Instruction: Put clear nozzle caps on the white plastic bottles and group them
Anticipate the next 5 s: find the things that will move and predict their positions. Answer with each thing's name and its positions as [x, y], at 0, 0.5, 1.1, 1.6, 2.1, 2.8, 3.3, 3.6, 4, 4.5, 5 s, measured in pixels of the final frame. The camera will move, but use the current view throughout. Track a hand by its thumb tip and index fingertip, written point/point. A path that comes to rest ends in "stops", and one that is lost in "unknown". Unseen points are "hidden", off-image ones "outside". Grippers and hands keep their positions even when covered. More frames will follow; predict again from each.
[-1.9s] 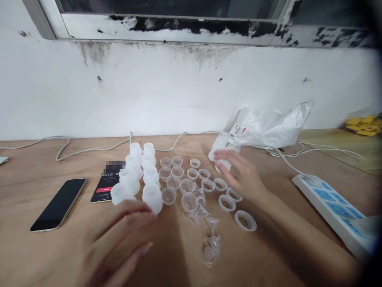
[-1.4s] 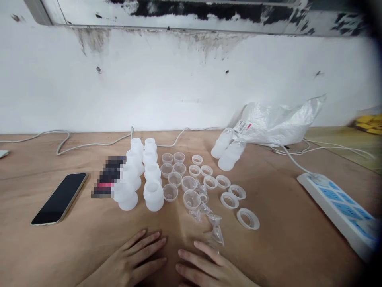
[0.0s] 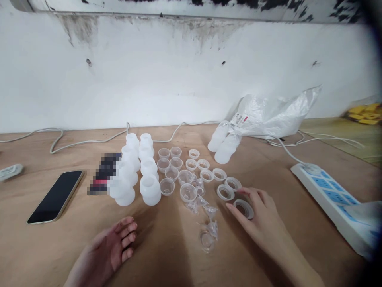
clear plastic screw ring: [244, 210] [221, 215] [183, 218] [179, 215] [164, 168] [163, 162] [169, 171] [170, 173] [173, 175] [171, 179] [170, 182]
clear pointed nozzle: [207, 240] [207, 240] [207, 239] [208, 238] [188, 183] [183, 164] [174, 169] [175, 172] [175, 172] [172, 173] [171, 177]
left hand: [122, 223]/[132, 219] [147, 247]/[150, 240] [187, 233]/[185, 203] [184, 230]/[179, 209] [173, 179]/[163, 159] [170, 174]/[162, 159] [174, 180]/[168, 162] [176, 184]/[172, 166] [175, 179]/[175, 168] [169, 173]/[173, 170] [168, 174]/[168, 178]
right hand: [231, 204]/[236, 195] [226, 220]/[225, 201] [199, 241]/[192, 210] [212, 243]/[213, 246] [189, 172]/[188, 174] [179, 173]/[170, 148] [183, 171]/[175, 170] [181, 169]/[175, 168] [177, 171]/[175, 164] [176, 171]/[172, 166] [174, 174]/[172, 170]

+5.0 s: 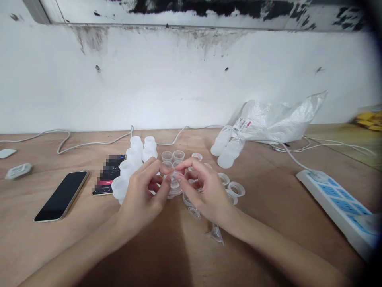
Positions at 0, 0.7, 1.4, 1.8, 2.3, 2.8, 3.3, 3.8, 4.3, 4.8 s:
clear plastic screw ring: [174, 185] [173, 185] [174, 187] [173, 181] [172, 176] stops
left hand: [172, 177]/[172, 180] [171, 179]/[169, 183] [172, 177]/[169, 181] [174, 178]/[174, 175] [173, 179]/[177, 171] [173, 180]/[173, 176] [171, 177]/[174, 171] [171, 177]/[173, 174] [169, 178]/[172, 177] [166, 180]/[170, 176]
right hand: [178, 177]/[176, 173] [177, 179]/[174, 173] [175, 178]/[174, 177] [175, 179]/[173, 172] [175, 184]/[174, 168] [176, 184]/[174, 171] [178, 180]/[172, 168] [177, 180]/[172, 168] [177, 179]/[173, 168] [175, 182]/[170, 169]

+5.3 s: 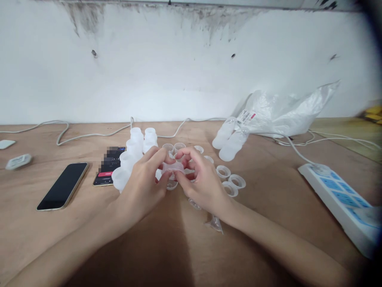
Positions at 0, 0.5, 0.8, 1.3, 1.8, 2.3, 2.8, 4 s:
clear plastic screw ring: [173, 168] [173, 166] [174, 169] [175, 172] [174, 172] [173, 171] [174, 170] [177, 157]
clear pointed nozzle: [173, 167] [173, 164] [174, 165] [175, 169] [174, 169] [173, 168] [174, 166] [180, 148]
left hand: [167, 171]/[172, 169] [172, 167]/[174, 163] [172, 168]/[173, 165] [172, 168]/[173, 167] [173, 169]/[174, 166] [170, 167]/[171, 165] [171, 164]/[171, 165] [155, 170]/[150, 162]
right hand: [179, 171]/[176, 160] [181, 166]/[177, 159] [182, 166]/[178, 162] [180, 167]/[179, 165] [181, 169]/[177, 163] [176, 169]/[174, 163] [180, 164]/[177, 162] [181, 160]/[175, 152]

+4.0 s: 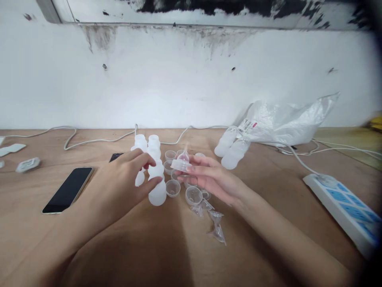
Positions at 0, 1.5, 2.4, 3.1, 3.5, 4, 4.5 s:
clear plastic screw ring: [180, 165] [185, 162] [189, 163] [187, 166] [196, 170] stops
clear pointed nozzle: [183, 156] [191, 158] [194, 156] [194, 162] [202, 161] stops
white plastic bottle: [157, 191] [163, 178] [171, 189] [172, 183] [173, 202] [174, 186] [177, 186]
left hand: [159, 177]/[154, 169] [174, 168]/[168, 160] [188, 192]/[179, 174] [178, 185]/[174, 170] [193, 197]/[182, 181] [186, 191]/[179, 174] [192, 197]/[185, 176]
right hand: [185, 168]/[178, 159] [190, 162]/[185, 160] [188, 175]/[176, 157] [180, 175]/[184, 167] [201, 180]/[185, 142] [182, 176]/[186, 156] [188, 186]/[185, 153]

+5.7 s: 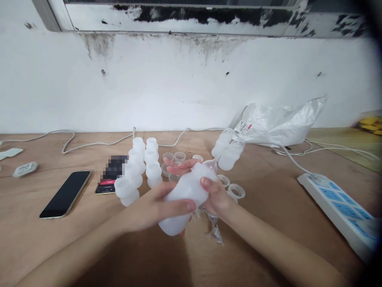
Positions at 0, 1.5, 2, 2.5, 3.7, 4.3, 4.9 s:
clear plastic screw ring: [207, 171] [173, 148] [171, 147] [176, 167] [185, 179] [187, 181] [229, 127]
clear pointed nozzle: [213, 163] [178, 139] [177, 139] [184, 162] [194, 177] [196, 179] [238, 126]
white plastic bottle: [184, 200] [161, 166] [158, 164] [156, 176] [166, 185] [164, 193] [207, 132]
clear dome cover cap: hidden [191, 197] [194, 174] [201, 153] [197, 177] [198, 178] [241, 126]
left hand: [198, 205]/[197, 205] [172, 173]/[157, 165] [169, 171]/[154, 165] [158, 187]/[154, 168] [176, 196]/[174, 185] [179, 196]/[174, 196] [170, 184]/[165, 165]
right hand: [199, 184]/[181, 168] [193, 205]/[191, 188] [197, 183]/[193, 168] [196, 165]/[193, 145] [185, 195]/[178, 170] [186, 198]/[178, 173] [224, 134]/[227, 120]

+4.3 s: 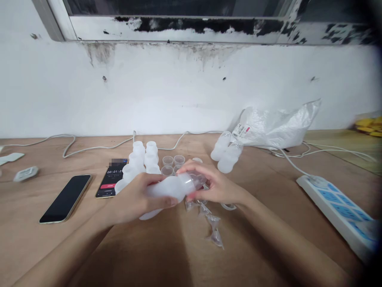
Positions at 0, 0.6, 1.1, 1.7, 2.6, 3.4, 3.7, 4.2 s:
clear plastic screw ring: [186, 183] [226, 131] hidden hidden [209, 141] stops
clear pointed nozzle: [195, 182] [235, 129] hidden hidden [211, 136] stops
white plastic bottle: [164, 196] [205, 135] [209, 148] [207, 149] stops
clear dome cover cap: [196, 181] [237, 129] hidden hidden [210, 137] stops
left hand: [178, 199]/[174, 199] [169, 187]/[164, 168] [167, 191]/[169, 174] [165, 189]/[167, 173] [161, 265]/[176, 240] [158, 263]/[175, 228] [150, 244]/[161, 217] [143, 211]/[156, 214]
right hand: [185, 201]/[177, 176] [221, 137]/[224, 124] [211, 145]/[207, 137] [208, 146]/[206, 138] [179, 268]/[165, 254] [183, 267]/[168, 236] [192, 248]/[179, 221] [226, 206]/[227, 205]

